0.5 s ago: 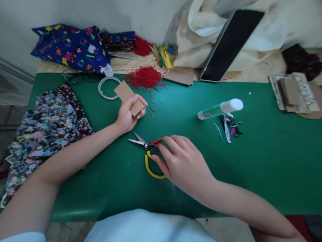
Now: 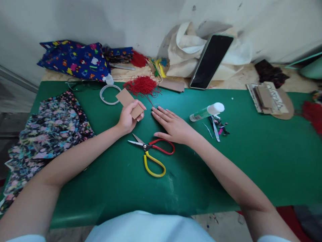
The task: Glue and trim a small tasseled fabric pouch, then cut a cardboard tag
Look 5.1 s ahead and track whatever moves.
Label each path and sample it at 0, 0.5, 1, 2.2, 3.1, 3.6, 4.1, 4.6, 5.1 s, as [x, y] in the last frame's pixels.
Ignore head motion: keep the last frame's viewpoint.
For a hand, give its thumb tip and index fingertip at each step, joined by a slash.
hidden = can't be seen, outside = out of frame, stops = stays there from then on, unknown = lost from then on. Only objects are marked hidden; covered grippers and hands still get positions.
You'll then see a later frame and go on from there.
small rectangular cardboard tag: [129, 103] [131, 104] [130, 104] [161, 148] [165, 144] [165, 143] [162, 148] stops
left hand: [138, 98]/[143, 108] [141, 101]/[144, 110] [139, 99]/[143, 110] [181, 162]/[174, 166] [162, 143]/[162, 151] [158, 136]/[169, 146] [162, 141]/[168, 159] [160, 142]/[166, 157] [160, 138]/[171, 152]
right hand: [153, 134]/[151, 112] [172, 140]/[173, 119] [165, 132]/[163, 116] [174, 140]/[168, 145] [168, 150]/[166, 129] [175, 136]/[177, 142] [170, 141]/[174, 147] [172, 137]/[176, 146] [167, 147]/[171, 146]

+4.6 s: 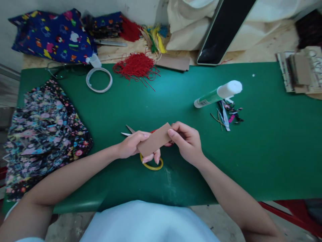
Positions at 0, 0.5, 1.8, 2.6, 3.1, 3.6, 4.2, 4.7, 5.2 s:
small rectangular cardboard tag: [155, 140] [157, 138] [133, 102] stops
scissors with red and yellow handles: [146, 144] [146, 144] [167, 136] [181, 117] [181, 113] [181, 111] stops
strand of red string: hidden hidden hidden hidden hidden hidden [127, 41] outside [141, 109]
left hand: [154, 134]/[162, 150] [154, 130]/[167, 145] [135, 106]/[132, 95] [132, 104]/[130, 94] [131, 104]/[130, 95] [127, 74]/[127, 65] [127, 31]/[125, 31] unknown
right hand: [168, 128]/[173, 138] [162, 140]/[168, 138] [183, 140]/[176, 133] [187, 125]/[188, 116] [187, 122]/[187, 113] [184, 120]/[185, 110] [181, 123]/[181, 117] [172, 124]/[171, 118] [142, 110]/[144, 108]

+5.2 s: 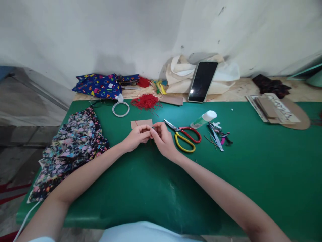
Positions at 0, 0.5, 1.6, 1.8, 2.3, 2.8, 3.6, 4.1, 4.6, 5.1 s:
strand of red string: [150, 128] [148, 131] [151, 132] [151, 132] [147, 133] [151, 133] [141, 134] [142, 135] [145, 134] [150, 131]
left hand: [156, 131]/[152, 133] [148, 123]/[144, 128] [148, 133]/[144, 136] [148, 132]/[144, 136] [152, 139]/[151, 128] [151, 139]/[152, 138] [131, 120]/[129, 124] [138, 139]/[139, 142] [137, 129]/[138, 131] [146, 128]/[147, 131]
right hand: [151, 129]/[152, 128] [153, 130]/[153, 136] [161, 122]/[165, 130] [164, 122]/[167, 132] [160, 126]/[164, 132] [154, 137]/[156, 140] [147, 140]/[149, 142] [147, 142]/[144, 139] [150, 138]/[149, 141] [152, 134]/[151, 134]

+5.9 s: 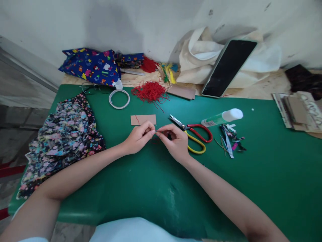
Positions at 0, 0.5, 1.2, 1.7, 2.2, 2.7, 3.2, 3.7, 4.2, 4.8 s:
right hand: [157, 132]/[158, 131] [157, 133]/[158, 133] [155, 135]/[154, 135] [150, 134]/[151, 133] [152, 132]/[153, 135] [155, 131]/[155, 134] [152, 134]/[154, 133] [152, 133]/[151, 133] [152, 135]/[153, 138] [155, 133]/[154, 135]

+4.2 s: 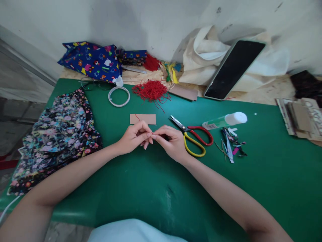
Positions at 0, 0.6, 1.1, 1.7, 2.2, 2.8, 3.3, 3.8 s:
strand of red string: [152, 135] [152, 134] [153, 134] [153, 133] [153, 134] [151, 135] [156, 136] [150, 157]
left hand: [152, 133]/[149, 135] [154, 134]/[149, 135] [155, 134]/[152, 136] [153, 133]/[150, 136] [153, 135]/[150, 137] [152, 136]/[150, 139] [153, 135]/[151, 140] [137, 166]/[142, 151]
right hand: [151, 135]/[152, 138] [154, 133]/[153, 135] [154, 132]/[153, 135] [154, 133]/[152, 132] [154, 132]/[154, 135] [153, 134]/[151, 135] [166, 132]/[167, 136] [176, 158]/[176, 165]

